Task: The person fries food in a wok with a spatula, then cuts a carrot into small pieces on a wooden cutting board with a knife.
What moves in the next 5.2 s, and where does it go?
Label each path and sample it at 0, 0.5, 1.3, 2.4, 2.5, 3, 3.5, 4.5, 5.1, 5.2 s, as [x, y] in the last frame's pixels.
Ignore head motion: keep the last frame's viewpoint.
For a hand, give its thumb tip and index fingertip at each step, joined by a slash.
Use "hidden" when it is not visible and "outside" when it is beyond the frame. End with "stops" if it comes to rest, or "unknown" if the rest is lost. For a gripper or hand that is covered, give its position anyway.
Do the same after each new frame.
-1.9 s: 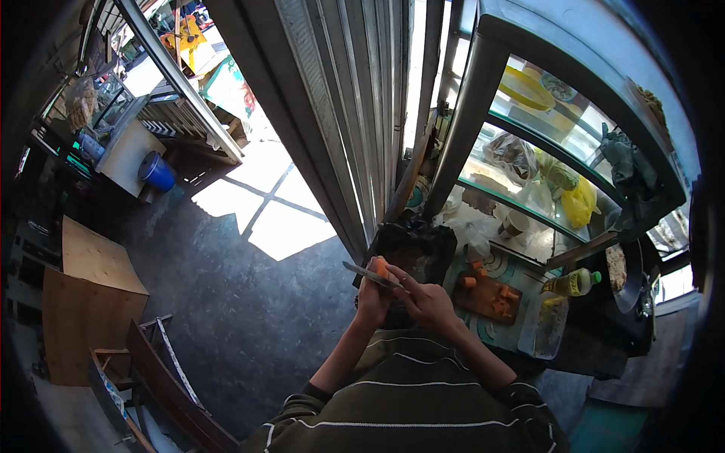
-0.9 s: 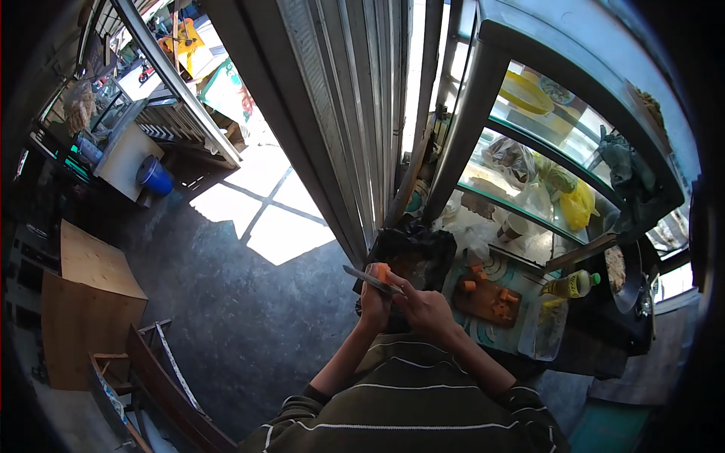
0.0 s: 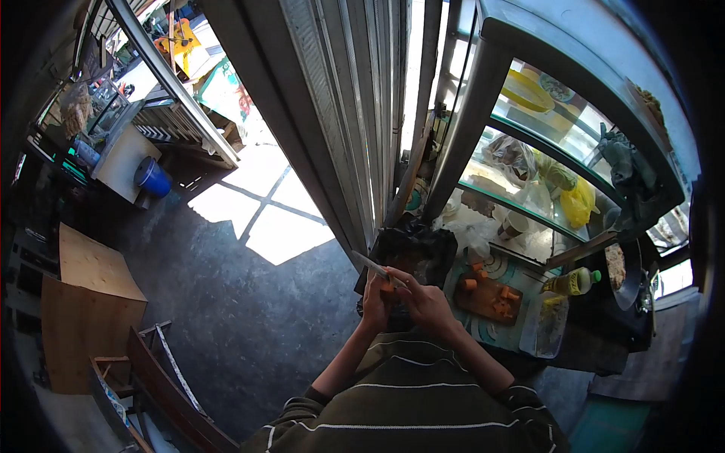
kitchen knife: [386, 276] [404, 273] [383, 284] [392, 284] [393, 285] [395, 281] [402, 277] [384, 289] [387, 285] [389, 285]
right hand: [400, 291]/[394, 267] [419, 278]/[409, 266] [400, 299]/[393, 273] [406, 302]/[403, 274] [406, 302]/[402, 274] [411, 295]/[408, 269] [409, 284]/[401, 267] [400, 302]/[393, 276] stops

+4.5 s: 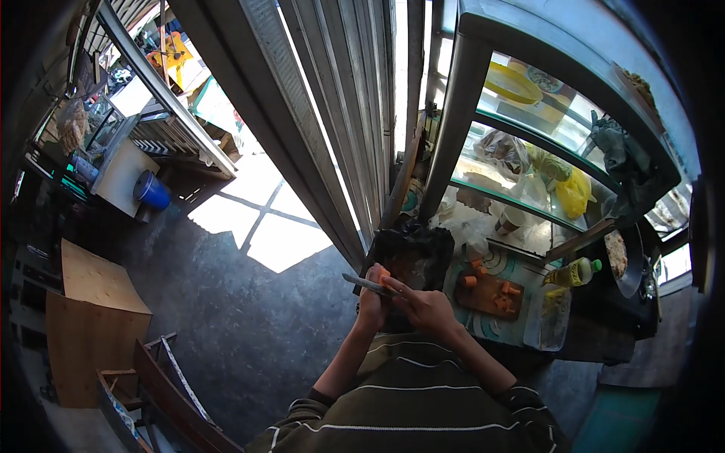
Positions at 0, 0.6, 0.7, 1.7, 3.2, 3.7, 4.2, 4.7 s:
kitchen knife: [381, 289] [383, 285] [385, 285] [407, 269] [383, 292] [388, 290] [387, 292] [388, 285]
right hand: [398, 302]/[389, 276] [399, 300]/[389, 280] [399, 298]/[392, 275] [415, 271]/[398, 269] [401, 305]/[391, 280] [407, 304]/[397, 280] [403, 307]/[395, 282] [406, 301]/[399, 274]

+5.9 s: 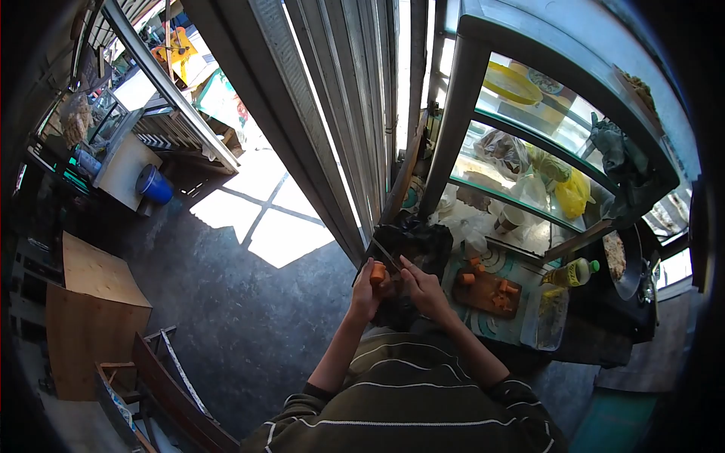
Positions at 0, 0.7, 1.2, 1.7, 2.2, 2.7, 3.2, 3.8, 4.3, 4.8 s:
kitchen knife: [395, 265] [378, 281] [380, 278] [382, 279] [388, 271] [394, 269] [398, 266] [383, 280] stops
right hand: [406, 273]/[406, 251] [393, 292]/[386, 269] [394, 292]/[387, 272] [396, 291]/[395, 265] [396, 287]/[393, 266] [409, 270]/[393, 272] [406, 277]/[405, 261] [398, 296]/[393, 271] stops

